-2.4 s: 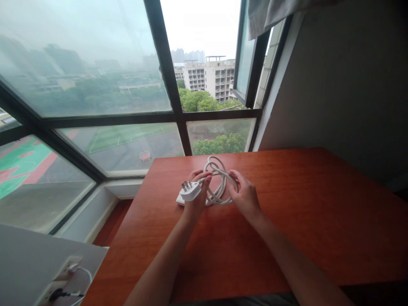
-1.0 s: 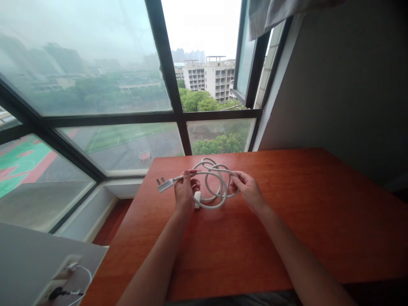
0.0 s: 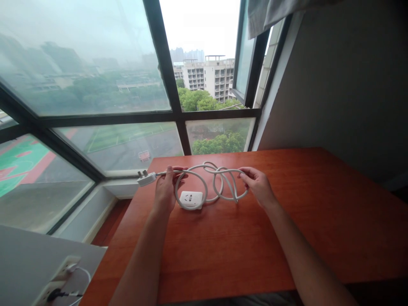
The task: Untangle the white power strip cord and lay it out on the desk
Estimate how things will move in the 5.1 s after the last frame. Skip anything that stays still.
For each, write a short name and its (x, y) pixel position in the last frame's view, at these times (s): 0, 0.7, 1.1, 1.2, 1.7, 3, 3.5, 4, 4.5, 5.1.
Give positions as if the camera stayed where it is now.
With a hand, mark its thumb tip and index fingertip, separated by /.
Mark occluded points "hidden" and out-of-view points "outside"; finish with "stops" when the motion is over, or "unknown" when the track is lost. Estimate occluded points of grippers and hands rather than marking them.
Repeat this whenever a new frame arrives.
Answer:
white power strip with cord and plug: (205, 187) (201, 191) (210, 191) (210, 191) (210, 191) (211, 194) (215, 195) (212, 194) (211, 193) (207, 187)
left hand: (173, 166)/(182, 169) (174, 166)/(182, 173) (154, 163)/(156, 166) (156, 163)/(157, 163) (175, 158)/(176, 159) (208, 223)/(204, 220) (213, 204)/(214, 196) (212, 203)/(210, 196) (210, 204)/(211, 193) (209, 196)/(211, 184)
right hand: (240, 174)/(238, 171) (240, 173)/(238, 171) (242, 173)/(240, 171) (242, 173)/(240, 171) (243, 176)/(238, 174) (245, 175)/(242, 180) (239, 181)/(240, 175) (223, 200)/(222, 181) (238, 179)/(238, 167) (256, 165)/(251, 162)

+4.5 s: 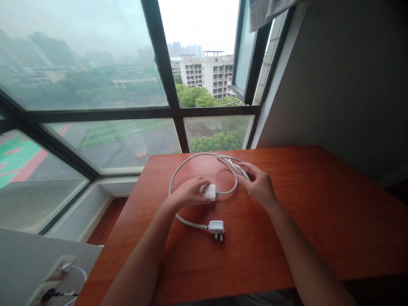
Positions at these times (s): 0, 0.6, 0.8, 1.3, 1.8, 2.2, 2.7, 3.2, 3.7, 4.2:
white power strip with cord and plug: (210, 191) (206, 185) (201, 173) (207, 163) (212, 161) (211, 165) (211, 166) (209, 165) (211, 159) (211, 154)
left hand: (209, 202)/(210, 191) (208, 195)/(210, 182) (192, 182)/(192, 166) (178, 161)/(166, 148) (180, 161)/(167, 146) (184, 162)/(172, 148) (185, 161)/(173, 149) (190, 163)/(180, 151) (186, 165)/(176, 152) (186, 168)/(180, 162)
right hand: (238, 177)/(237, 165) (256, 163)/(251, 160) (256, 164)/(251, 161) (258, 165)/(254, 165) (264, 172)/(261, 172) (258, 174)/(255, 176) (260, 172)/(256, 172) (231, 186)/(233, 186) (235, 174)/(236, 175) (235, 178)/(233, 175)

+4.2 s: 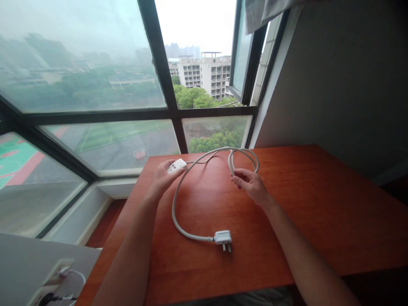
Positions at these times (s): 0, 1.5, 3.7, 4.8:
white power strip with cord and plug: (209, 155) (218, 174) (217, 173) (211, 187)
left hand: (184, 169)/(179, 163) (219, 178)/(224, 173) (187, 164)/(185, 168) (181, 174)/(183, 175)
right hand: (233, 178)/(231, 175) (215, 192)/(212, 190) (351, 168)/(334, 168) (307, 146)/(314, 143)

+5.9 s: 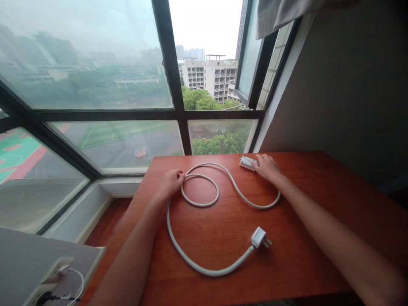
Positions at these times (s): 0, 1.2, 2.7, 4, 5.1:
white power strip with cord and plug: (218, 192) (218, 194) (217, 192) (218, 192) (224, 182)
left hand: (184, 175)/(184, 174) (183, 176)/(183, 177) (179, 172)/(180, 172) (194, 177)/(194, 180) (219, 169)/(218, 176)
right hand: (253, 162)/(256, 158) (242, 231)/(238, 220) (264, 181)/(264, 180) (259, 174)/(256, 172) (227, 198)/(219, 193)

